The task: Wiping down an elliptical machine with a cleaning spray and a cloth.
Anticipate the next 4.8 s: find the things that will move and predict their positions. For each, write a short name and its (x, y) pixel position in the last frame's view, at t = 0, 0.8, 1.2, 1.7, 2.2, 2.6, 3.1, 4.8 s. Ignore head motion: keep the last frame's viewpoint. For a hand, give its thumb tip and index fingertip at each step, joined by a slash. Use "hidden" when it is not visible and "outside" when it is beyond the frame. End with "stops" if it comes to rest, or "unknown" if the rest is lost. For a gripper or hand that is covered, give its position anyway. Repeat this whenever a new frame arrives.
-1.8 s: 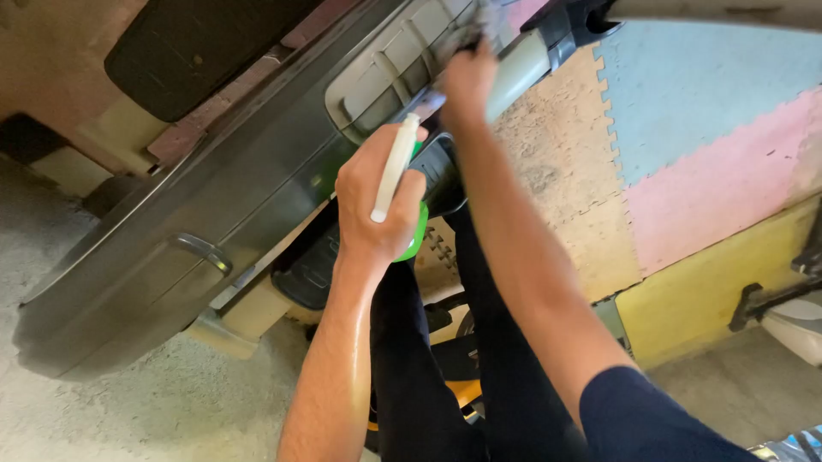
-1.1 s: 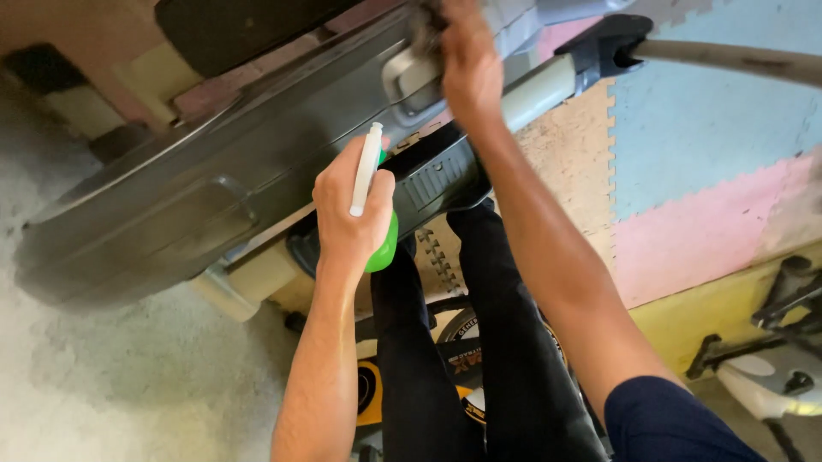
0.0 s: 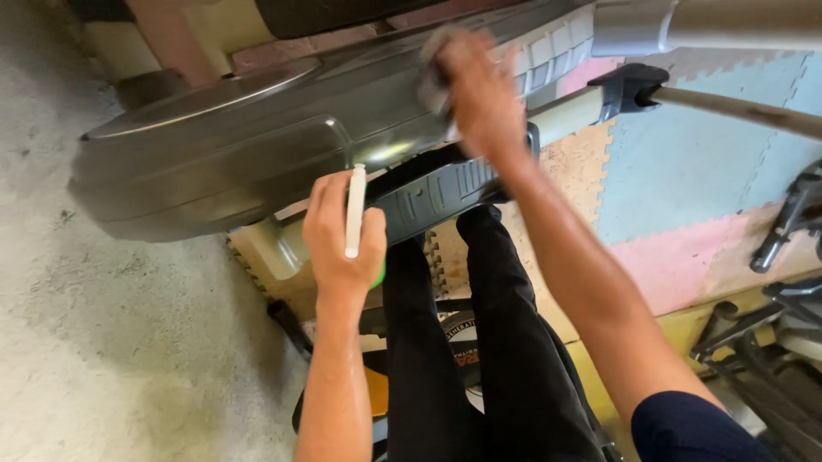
green spray bottle with white nozzle: (361, 231) (337, 246) (357, 247) (382, 272) (354, 275) (305, 278) (242, 286) (159, 323)
grey cleaning cloth: (443, 71) (424, 72) (479, 70) (416, 122) (388, 134) (468, 127) (312, 201) (95, 200)
left hand: (366, 212)/(355, 176) (336, 226)/(331, 196) (356, 230)/(348, 197) (377, 254)/(363, 224) (348, 252)/(337, 226) (299, 255)/(294, 227) (234, 266)/(227, 238) (158, 317)/(132, 298)
right hand: (469, 78)/(448, 49) (411, 44)/(407, 41) (474, 79)/(465, 50) (461, 150)/(413, 119) (411, 175)/(408, 125) (467, 139)/(492, 112) (324, 213)/(335, 170) (104, 189)/(112, 182)

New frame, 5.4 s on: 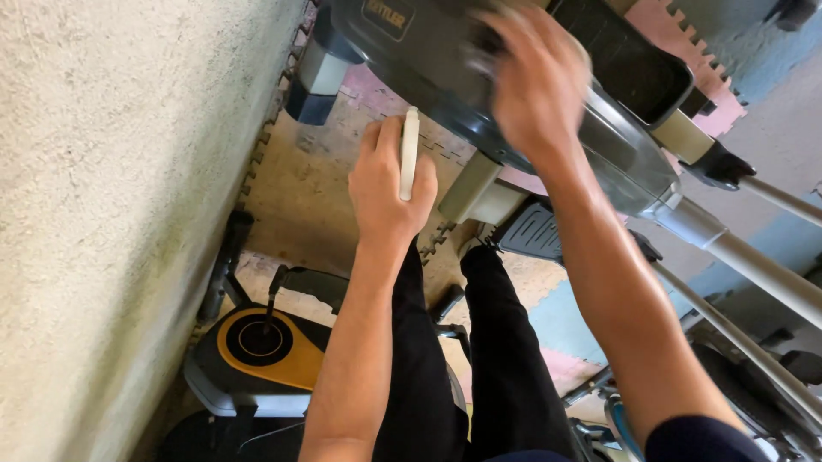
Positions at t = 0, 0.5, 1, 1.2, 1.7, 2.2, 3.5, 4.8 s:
green spray bottle with white nozzle: (408, 162) (379, 153) (395, 162) (380, 171) (335, 194) (374, 233) (356, 223) (462, 325)
grey cleaning cloth: (488, 45) (389, 13) (555, 137) (503, 70) (401, 13) (518, 139) (412, 52) (509, 137)
left hand: (421, 156)/(408, 124) (387, 145)/(373, 110) (404, 155)/(390, 123) (386, 163)/(377, 136) (334, 177)/(328, 161) (376, 224)/(365, 203) (357, 217)/(345, 191) (469, 320)/(454, 299)
right hand: (512, 57)/(495, 16) (406, 13)/(399, 7) (526, 153)/(507, 135) (462, 117)/(425, 66) (383, 53)/(369, 35) (489, 160)/(448, 148) (383, 86)/(369, 60) (548, 150)/(496, 131)

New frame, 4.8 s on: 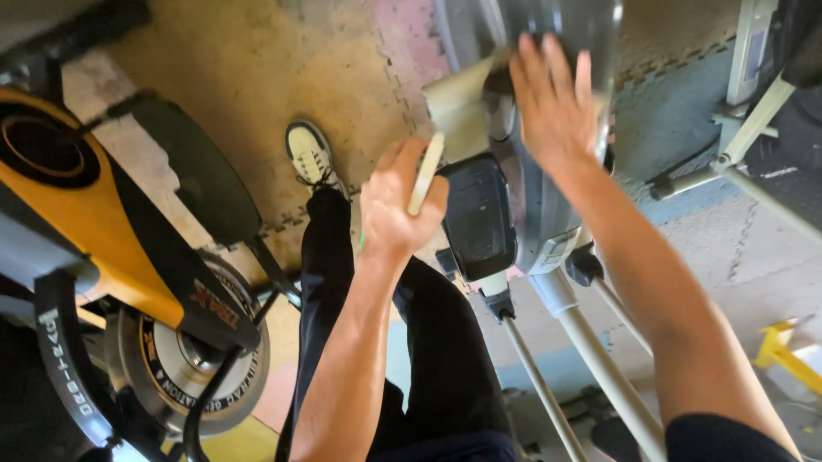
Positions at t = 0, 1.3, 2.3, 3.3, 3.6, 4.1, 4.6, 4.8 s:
green spray bottle with white nozzle: (421, 182) (352, 98) (354, 80) (346, 69) (357, 72) (388, 77) (392, 79) (394, 84)
grey cleaning cloth: (527, 80) hidden (453, 24) (464, 7) outside (447, 37) (464, 36) (470, 44)
black elliptical pedal on cream arm: (478, 216) (478, 216) (478, 216) (478, 216) (478, 216) (455, 182) (445, 162) (439, 158)
left hand: (437, 177)/(432, 145) (369, 74)/(362, 56) (367, 57)/(361, 44) (357, 46)/(351, 28) (370, 51)/(366, 26) (401, 54)/(391, 32) (404, 60)/(402, 43) (406, 64)/(406, 48)

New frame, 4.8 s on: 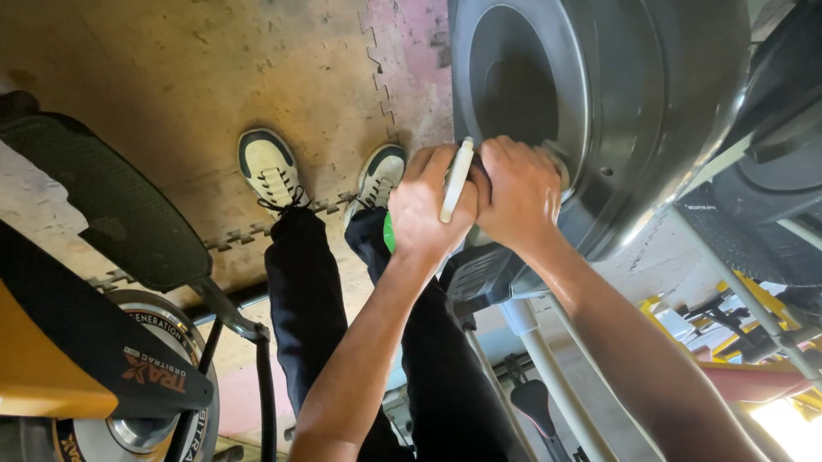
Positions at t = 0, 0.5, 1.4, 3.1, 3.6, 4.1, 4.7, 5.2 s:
green spray bottle with white nozzle: (443, 195) (424, 205) (405, 194) (409, 186) (350, 104) (324, 56) (329, 61) (314, 57)
grey cleaning cloth: (542, 162) (516, 187) (464, 42) (465, 22) outside outside outside outside
black elliptical pedal on cream arm: (480, 275) (475, 286) (411, 195) stops
left hand: (462, 174)/(462, 151) (451, 190)/(446, 169) (428, 176)/(422, 147) (429, 167)/(429, 140) (365, 89)/(360, 61) (339, 45)/(333, 10) (341, 46)/(336, 12) (326, 46)/(320, 12)
right hand: (474, 169)/(485, 167) (466, 194)/(475, 189) (465, 55)/(461, 25) (463, 60)/(460, 36) outside unknown

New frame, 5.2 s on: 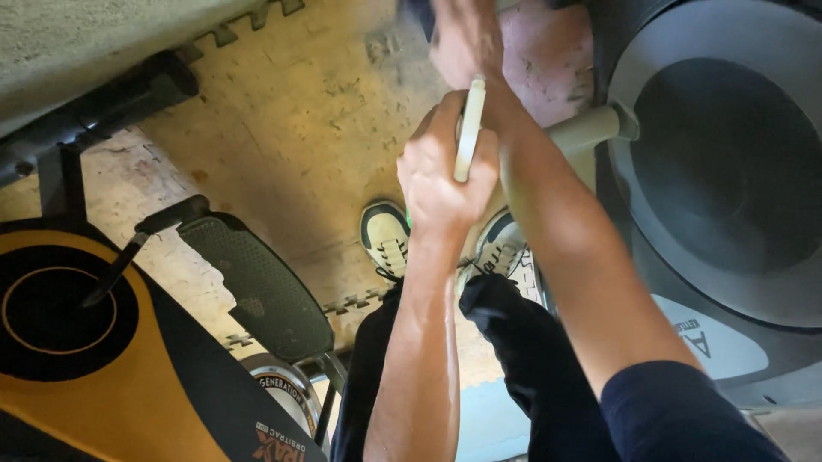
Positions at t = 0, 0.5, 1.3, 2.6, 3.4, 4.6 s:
green spray bottle with white nozzle: (465, 141) (489, 173) (534, 253) (555, 320) (559, 380) (560, 372)
grey cleaning cloth: (424, 18) (448, 82) (572, 149) (608, 340) (571, 224) (531, 239)
black elliptical pedal on cream arm: (573, 289) (573, 289) (573, 289) (656, 300) (610, 347) (604, 326)
left hand: (482, 129)/(474, 91) (512, 161)/(499, 117) (564, 240)/(562, 211) (588, 307)/(578, 296) (566, 377)/(569, 347) (565, 364)/(568, 339)
right hand: (434, 40)/(418, 4) (465, 107)/(452, 73) (566, 174)/(571, 142) (629, 342)/(606, 318) (586, 243)/(589, 211) (534, 261)/(534, 242)

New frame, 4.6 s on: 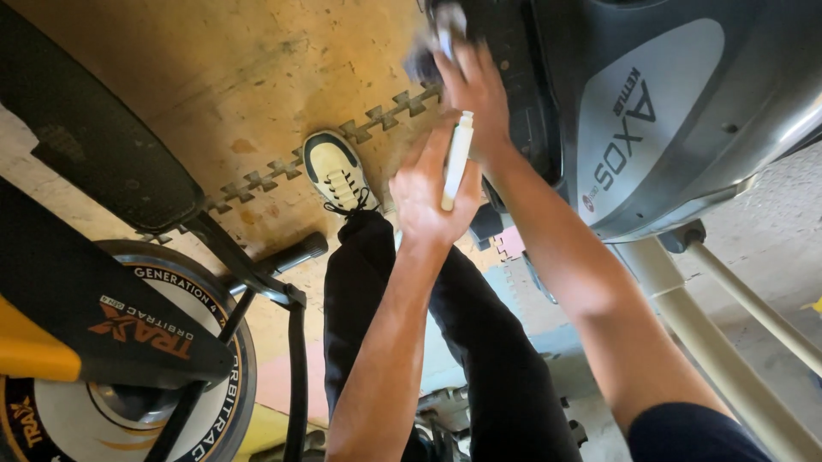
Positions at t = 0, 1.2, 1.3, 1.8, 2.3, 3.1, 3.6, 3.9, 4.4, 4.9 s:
green spray bottle with white nozzle: (453, 167) (443, 170) (443, 162) (450, 169) (449, 175) (448, 169) (441, 172) (437, 169) (437, 169) (447, 179)
grey cleaning cloth: (437, 44) (491, 53) (479, 54) (480, 51) (494, 35) (475, 43) (466, 44) (467, 66) (441, 78) (472, 63)
black elliptical pedal on cream arm: (514, 96) (491, 109) (501, 110) (491, 106) (492, 104) (493, 116) (504, 108) (500, 102) (503, 97) (517, 109)
left hand: (460, 154)/(458, 109) (449, 156)/(446, 108) (449, 154)/(447, 107) (455, 162)/(457, 111) (455, 167)/(457, 119) (455, 162)/(456, 113) (449, 161)/(452, 115) (450, 159)/(452, 111) (450, 158)/(454, 118) (461, 169)/(466, 128)
right hand: (448, 83)/(439, 45) (494, 36)/(511, 20) (480, 46)/(499, 26) (488, 14)/(494, 29) (495, 41)/(510, 27) (467, 45)/(477, 38) (465, 28)/(478, 26) (477, 28)/(495, 28) (457, 75)/(470, 57) (477, 67)/(492, 48)

